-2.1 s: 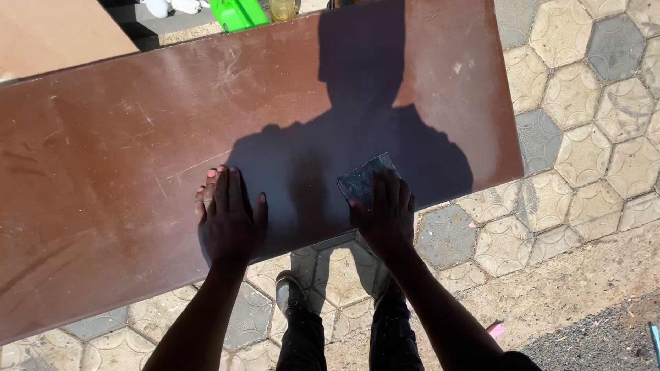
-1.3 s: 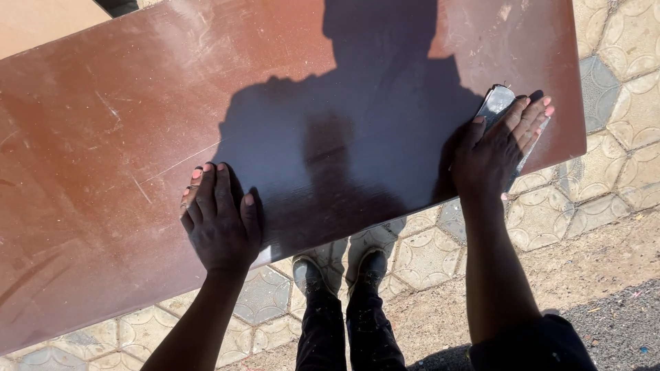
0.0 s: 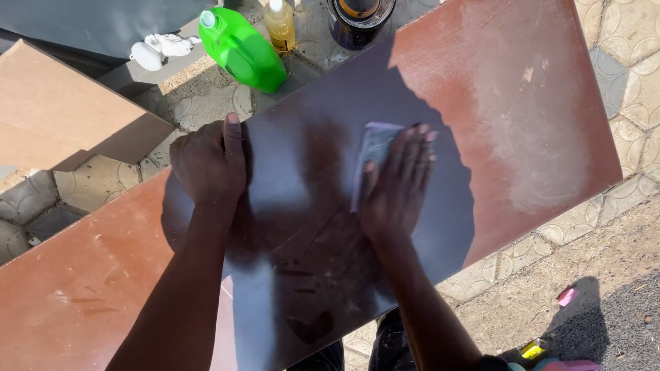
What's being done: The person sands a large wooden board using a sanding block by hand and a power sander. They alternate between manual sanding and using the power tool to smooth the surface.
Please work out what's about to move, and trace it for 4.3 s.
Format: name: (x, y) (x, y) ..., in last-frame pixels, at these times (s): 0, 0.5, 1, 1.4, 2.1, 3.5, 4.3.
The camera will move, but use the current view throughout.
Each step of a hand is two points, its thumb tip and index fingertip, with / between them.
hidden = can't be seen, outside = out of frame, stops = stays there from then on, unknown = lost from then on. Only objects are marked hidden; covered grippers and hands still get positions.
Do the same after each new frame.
grey folded sandpaper: (390, 167) (266, 175) (263, 177) (433, 66) (406, 91) (424, 102) (358, 188)
left hand: (234, 116)/(229, 144) (203, 102)/(234, 121) (208, 109)/(230, 133) (225, 111)/(217, 139) (229, 110)/(218, 139) (228, 106)/(224, 136) (233, 100)/(225, 131)
right hand: (369, 162)/(408, 131) (242, 196)/(233, 153) (251, 203)/(246, 156) (436, 71)/(475, 52) (422, 76)/(425, 71) (386, 112)/(414, 75) (345, 217)/(334, 167)

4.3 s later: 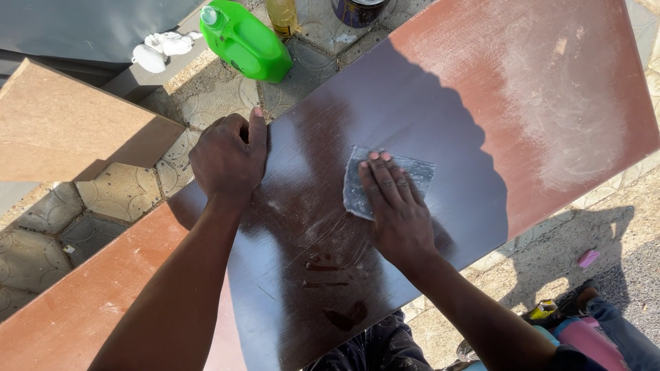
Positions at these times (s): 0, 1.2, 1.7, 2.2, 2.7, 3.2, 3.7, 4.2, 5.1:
grey folded sandpaper: (388, 183) (379, 188) (445, 148) (452, 146) (446, 148) (441, 149) (299, 185) (304, 174) (224, 241)
left hand: (256, 108)/(249, 139) (255, 110)/(248, 141) (257, 112)/(248, 143) (266, 117)/(260, 126) (385, 151)/(305, 89) (254, 157)/(228, 158) (204, 181)/(211, 187) (210, 178)/(210, 176) (89, 240)/(120, 251)
right hand: (375, 213)/(362, 165) (363, 208)/(351, 194) (430, 180)/(424, 141) (423, 159)/(441, 130) (415, 164)/(433, 133) (391, 158)/(434, 109) (261, 216)/(249, 169) (265, 199)/(256, 153) (186, 259)/(175, 222)

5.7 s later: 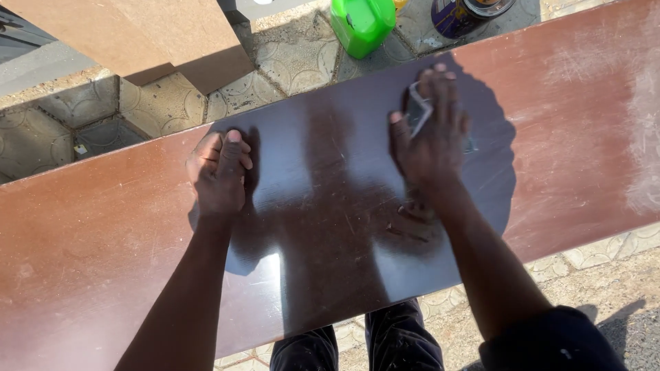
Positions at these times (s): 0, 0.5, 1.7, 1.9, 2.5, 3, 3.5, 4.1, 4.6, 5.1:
grey folded sandpaper: (435, 118) (444, 151) (434, 205) (407, 206) (579, 202) (592, 200) (480, 241) (487, 247) (489, 278) (536, 249)
left hand: (233, 131)/(248, 150) (303, 150)/(276, 150) (325, 180)/(323, 183) (331, 181)/(324, 180) (350, 208)/(330, 190) (353, 182)/(340, 185) (394, 196)/(377, 186) (456, 215)/(430, 186) (635, 190)/(650, 160) (640, 191)/(657, 160)
right hand: (391, 114)/(426, 72) (421, 153)/(450, 118) (398, 201)/(426, 169) (400, 215)/(409, 180) (566, 201)/(605, 183) (585, 201)/(617, 185) (466, 241)/(487, 209) (477, 255)/(498, 222) (523, 270)/(518, 260) (579, 237)/(555, 238)

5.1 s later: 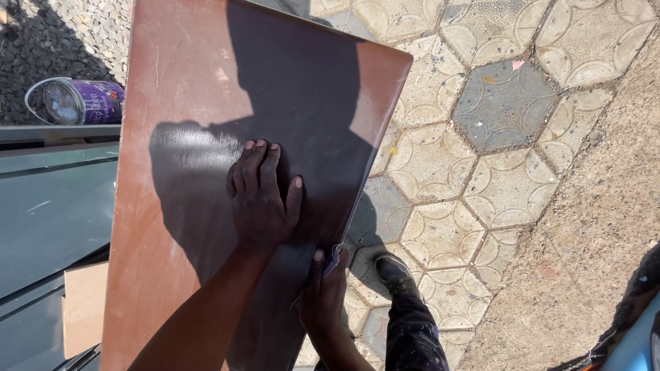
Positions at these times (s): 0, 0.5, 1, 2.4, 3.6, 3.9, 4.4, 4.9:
grey folded sandpaper: (326, 270) (364, 159) (377, 130) (213, 53) (213, 97) stops
orange and black power sander: hidden hidden hidden (42, 44) (126, 63) outside outside (477, 109)
left hand: (300, 178)/(277, 146) (299, 180)/(275, 146) (301, 179)/(277, 145) (255, 164)/(244, 132) (118, 67)/(115, 84) (117, 73)/(114, 89) (150, 96)/(128, 90) (361, 18)/(346, 50)
right hand: (319, 246)/(325, 250) (341, 164)/(378, 130) (358, 138)/(382, 96) (167, 98)/(153, 47) (158, 65)/(122, 64) (31, 2)/outside outside (499, 156)/(537, 66)

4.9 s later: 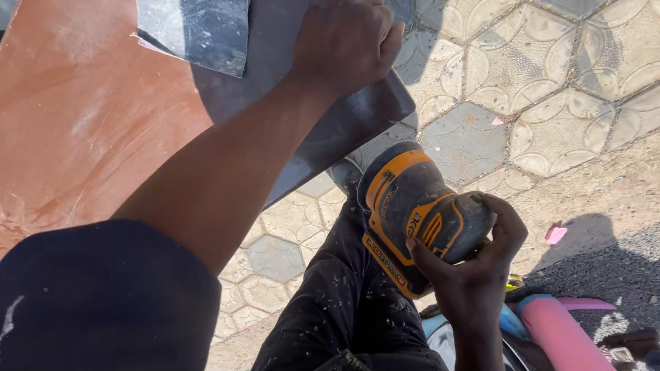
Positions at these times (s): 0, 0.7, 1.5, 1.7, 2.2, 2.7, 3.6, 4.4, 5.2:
orange and black power sander: (421, 214) (382, 203) (386, 174) (402, 165) (405, 166) (409, 175) (403, 175) (413, 178) (408, 185)
left hand: (400, 27)/(367, 47) (405, 45)/(389, 38) (401, 39)/(383, 42) (400, 36)/(381, 42) (401, 36)/(382, 41) stops
right hand: (413, 245)/(484, 202) (352, 232)/(429, 225) (343, 213)/(409, 180) (350, 197)/(426, 175) (352, 201)/(409, 167) (352, 206)/(418, 181) (338, 219)/(381, 164) (358, 217)/(419, 187) (354, 217)/(433, 196)

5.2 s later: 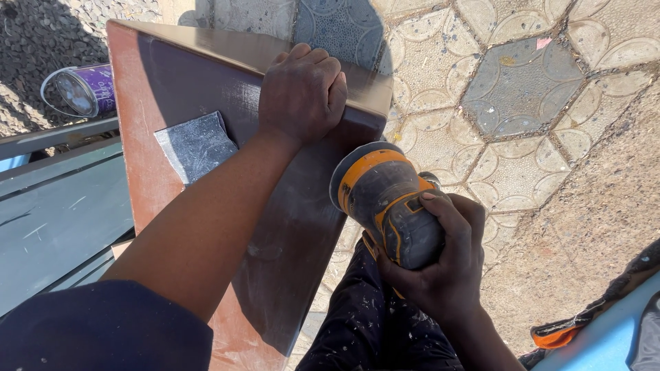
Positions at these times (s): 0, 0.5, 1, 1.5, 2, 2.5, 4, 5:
orange and black power sander: (390, 204) (380, 208) (363, 198) (397, 192) (391, 210) (403, 233) (441, 245) (438, 247)
left hand: (337, 75)/(327, 91) (337, 74)/(326, 90) (339, 75)/(327, 88) (338, 75)/(328, 89) (339, 75)/(327, 91) (339, 74)/(327, 91) (392, 128)/(390, 126) (377, 147)/(400, 112)
right hand: (376, 248)/(430, 197) (362, 256)/(391, 211) (351, 265)/(332, 193) (391, 238)/(455, 178) (387, 256)/(440, 193) (401, 271)/(445, 218) (429, 272)/(490, 254) (428, 273)/(488, 255)

